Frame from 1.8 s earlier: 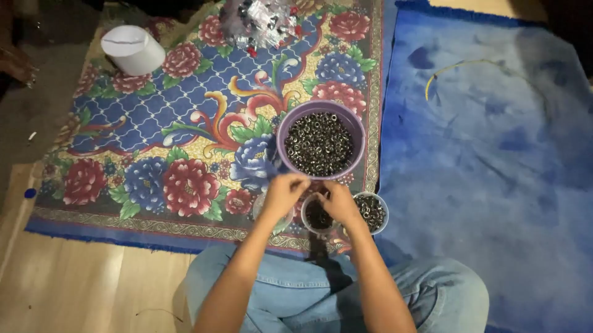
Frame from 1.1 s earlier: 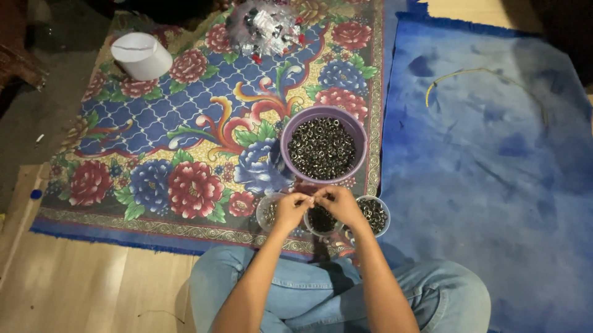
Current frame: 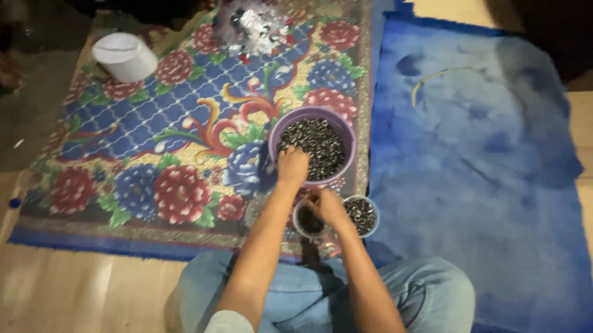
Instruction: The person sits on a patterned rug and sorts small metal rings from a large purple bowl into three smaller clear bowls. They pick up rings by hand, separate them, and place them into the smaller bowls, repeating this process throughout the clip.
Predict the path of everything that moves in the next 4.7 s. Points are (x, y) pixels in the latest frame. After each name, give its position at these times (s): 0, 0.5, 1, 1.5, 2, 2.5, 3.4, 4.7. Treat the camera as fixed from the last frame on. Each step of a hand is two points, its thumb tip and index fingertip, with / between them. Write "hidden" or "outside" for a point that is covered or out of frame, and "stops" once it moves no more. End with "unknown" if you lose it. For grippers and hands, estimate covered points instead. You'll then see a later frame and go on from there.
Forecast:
left hand: (304, 161)/(306, 163) (300, 163)/(302, 165) (297, 165)/(299, 166) (300, 159)/(299, 161) (280, 199)/(281, 197) (293, 199)/(293, 193) (295, 193)/(296, 190) (302, 204)/(302, 202)
right hand: (307, 202)/(306, 198) (302, 202)/(302, 199) (302, 200)/(301, 196) (306, 199)/(304, 195) (300, 199)/(296, 187) (302, 197)/(298, 189) (296, 194)/(294, 183) (357, 202)/(356, 205)

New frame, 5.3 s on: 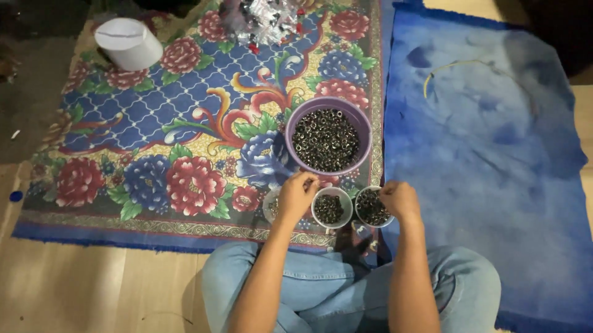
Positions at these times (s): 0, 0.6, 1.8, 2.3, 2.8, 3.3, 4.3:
right hand: (382, 196)/(380, 193) (339, 153)/(334, 149) (380, 179)/(378, 175) (397, 207)/(393, 205) (386, 187)/(390, 184) (335, 150)/(332, 150) (344, 161)/(340, 161)

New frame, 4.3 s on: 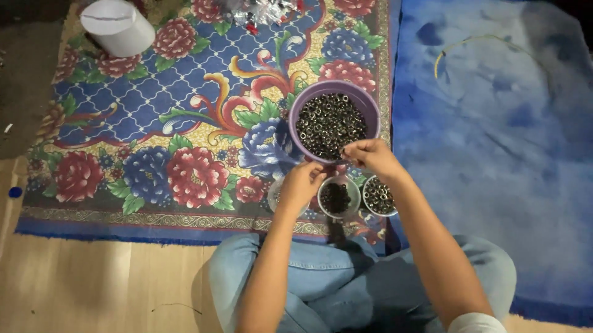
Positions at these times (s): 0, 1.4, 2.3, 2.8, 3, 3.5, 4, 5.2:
left hand: (324, 177)/(324, 171) (331, 182)/(333, 177) (301, 193)/(299, 186) (301, 193)/(299, 183) (302, 192)/(299, 182) (303, 189)/(303, 179) stops
right hand: (350, 152)/(345, 151) (336, 178)/(333, 173) (341, 189)/(336, 183) (339, 196)/(336, 192) (337, 187)/(335, 182) (340, 139)/(336, 137) (331, 138)/(328, 137) (336, 192)/(338, 192)

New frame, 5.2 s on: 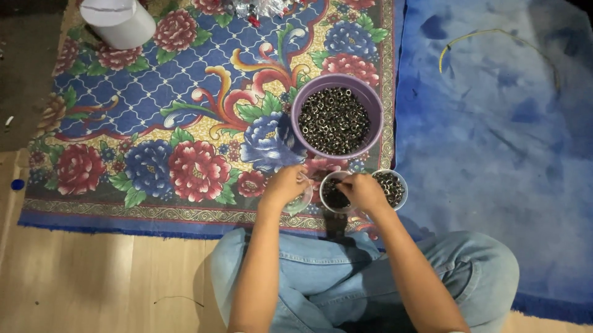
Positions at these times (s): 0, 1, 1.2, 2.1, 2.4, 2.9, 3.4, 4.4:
left hand: (309, 185)/(307, 175) (311, 182)/(309, 172) (311, 182)/(308, 173) (311, 182)/(309, 174) (313, 181)/(311, 173) (340, 184)/(343, 170) (336, 176)/(339, 173) (334, 178)/(336, 177)
right hand: (339, 187)/(341, 187) (336, 135)/(337, 134) (337, 134)/(337, 131) (336, 141)/(337, 135) (343, 144)/(337, 139) (347, 171)/(347, 169) (346, 179)/(343, 170) (385, 180)/(386, 175)

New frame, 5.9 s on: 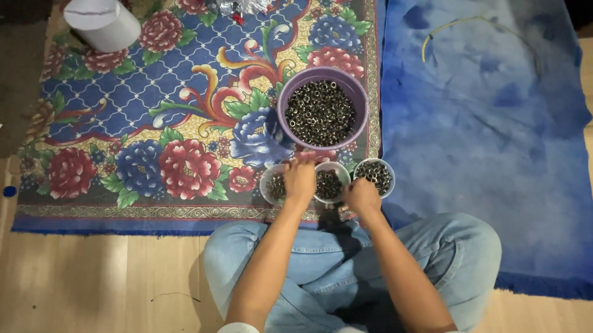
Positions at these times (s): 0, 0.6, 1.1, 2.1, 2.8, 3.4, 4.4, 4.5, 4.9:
small clear bowl with a few brassy rings: (277, 185) (277, 185) (277, 185) (274, 188) (255, 193) (245, 190) (243, 179) (243, 178) (250, 177)
small clear bowl with dark rings: (330, 182) (327, 182) (329, 179) (320, 184) (301, 183) (293, 182) stops
empty small clear bowl: hidden hidden hidden (359, 203) (340, 187) (335, 182) stops
left hand: (312, 174)/(312, 163) (307, 177)/(308, 169) (310, 173)/(312, 174) (304, 174)/(304, 175) (282, 171)/(286, 174) (281, 173)/(277, 168) (270, 171)/(269, 168) (272, 168)/(270, 165) (296, 167)/(295, 162)
right hand: (347, 190)/(349, 194) (348, 196)/(345, 194) (347, 194)/(346, 196) (381, 202)/(382, 199) (361, 192)/(360, 197) (352, 190)/(355, 188) (389, 177)/(393, 168) (387, 176)/(391, 164) (361, 200)/(363, 160)

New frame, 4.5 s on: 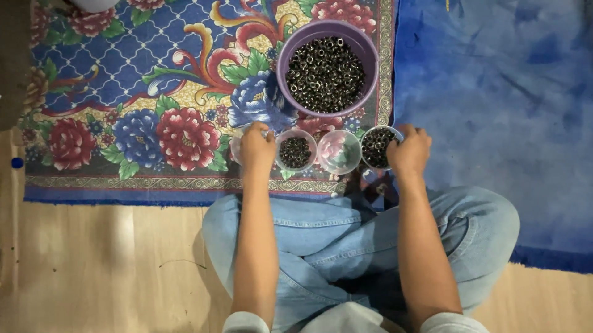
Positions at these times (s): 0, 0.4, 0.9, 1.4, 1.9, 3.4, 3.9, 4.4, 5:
left hand: (270, 136)/(268, 133) (295, 135)/(294, 129) (288, 129)/(286, 122) (289, 131)/(285, 124) (293, 142)/(285, 136) (323, 150)/(328, 137) (310, 143)/(309, 133) (291, 138)/(288, 127) (276, 129)/(272, 120)
right hand: (396, 143)/(401, 130) (367, 169)/(369, 126) (357, 167)/(357, 122) (333, 173)/(326, 127) (331, 108)/(329, 97) (326, 148)/(321, 139) (331, 144)/(330, 139) (312, 142)/(311, 135) (290, 141)/(286, 138)

